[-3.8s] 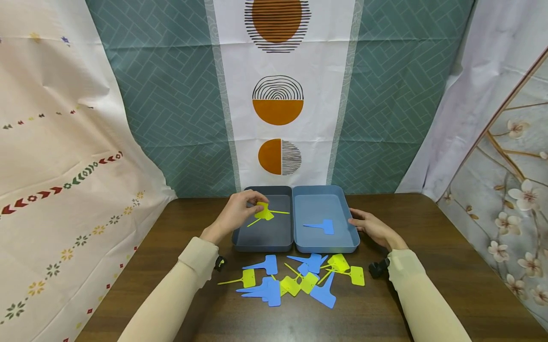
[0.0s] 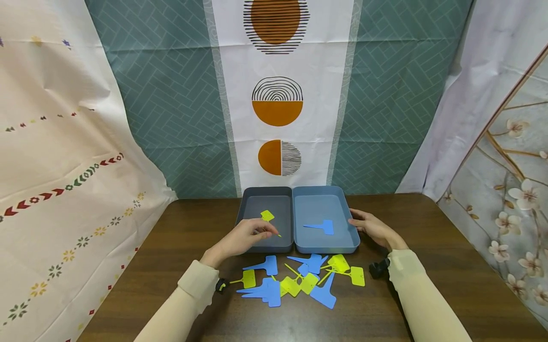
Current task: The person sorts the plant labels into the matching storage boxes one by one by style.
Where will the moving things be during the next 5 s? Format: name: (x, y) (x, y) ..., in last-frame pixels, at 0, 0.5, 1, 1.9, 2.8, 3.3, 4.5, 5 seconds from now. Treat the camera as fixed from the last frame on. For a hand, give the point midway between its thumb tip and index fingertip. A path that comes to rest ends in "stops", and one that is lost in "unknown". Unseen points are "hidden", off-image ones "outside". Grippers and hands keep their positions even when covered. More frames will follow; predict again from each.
blue plant label: (271, 295) (271, 295) (271, 295) (272, 295) (276, 285) (280, 275) (296, 240) (304, 228)
left hand: (272, 236) (272, 260) (275, 274) (278, 300) (282, 278) (282, 271) (296, 233) (303, 221)

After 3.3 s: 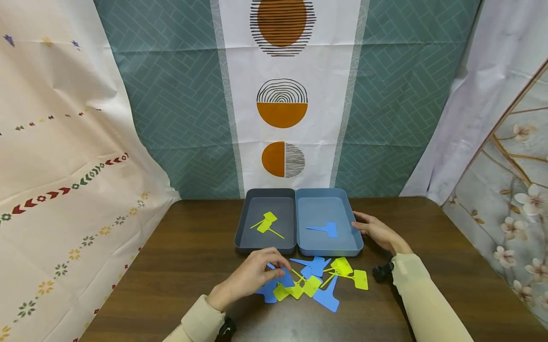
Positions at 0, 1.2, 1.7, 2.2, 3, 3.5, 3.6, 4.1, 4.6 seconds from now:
blue plant label: (283, 277) (299, 243) (308, 230) (312, 225) (321, 219) (325, 218) (327, 217) (326, 228) (326, 228)
left hand: (285, 273) (300, 235) (307, 223) (311, 218) (323, 213) (329, 210) (330, 209) (328, 205) (320, 211)

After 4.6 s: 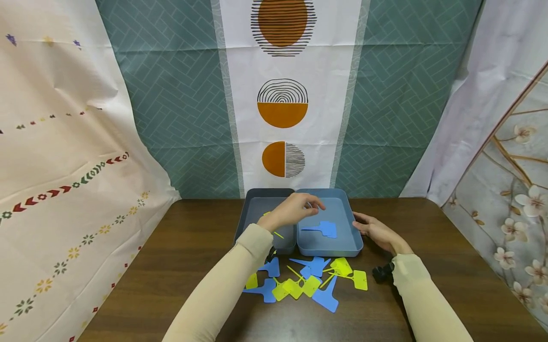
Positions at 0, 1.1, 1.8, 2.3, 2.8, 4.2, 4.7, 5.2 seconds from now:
yellow plant label: (294, 289) (294, 289) (294, 289) (294, 289) (293, 288) (277, 263) (273, 251) (268, 240)
left hand: (320, 212) (298, 235) (293, 259) (294, 281) (293, 291) (277, 259) (274, 246) (268, 236)

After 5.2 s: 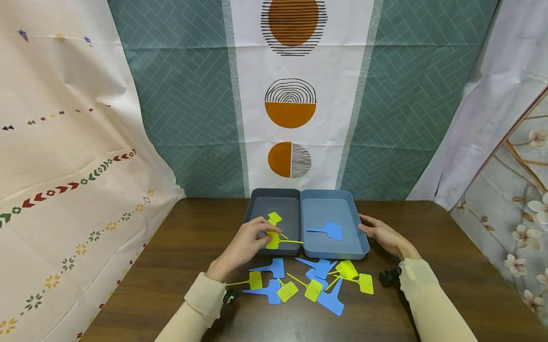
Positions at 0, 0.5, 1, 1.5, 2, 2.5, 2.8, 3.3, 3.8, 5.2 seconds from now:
yellow plant label: (274, 240) (271, 226) (264, 208) (266, 202) (266, 224) stops
left hand: (274, 237) (269, 221) (262, 202) (265, 195) (259, 198) (262, 203) (265, 211) (271, 231) (273, 253) (274, 295)

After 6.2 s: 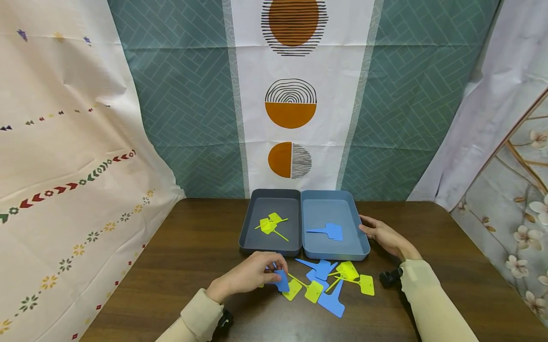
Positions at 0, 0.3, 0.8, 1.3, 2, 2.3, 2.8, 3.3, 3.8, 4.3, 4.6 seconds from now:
blue plant label: (281, 280) (282, 274) (284, 269) (292, 249) (309, 216) (316, 212) (327, 213) (335, 221) (334, 233) stops
left hand: (282, 278) (282, 273) (282, 266) (291, 247) (309, 213) (316, 207) (329, 206) (342, 211) (344, 214) (343, 214) (339, 214)

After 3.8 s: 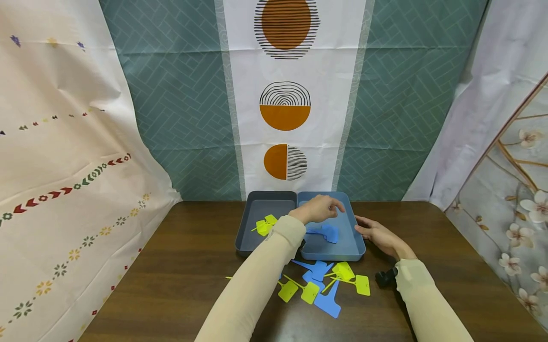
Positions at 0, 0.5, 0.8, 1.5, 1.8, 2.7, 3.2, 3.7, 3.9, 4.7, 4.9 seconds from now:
left hand: (339, 215) (338, 215) (334, 215) (310, 221) (298, 227) (268, 256) (258, 275) (257, 284) (258, 285) (259, 281) (260, 278)

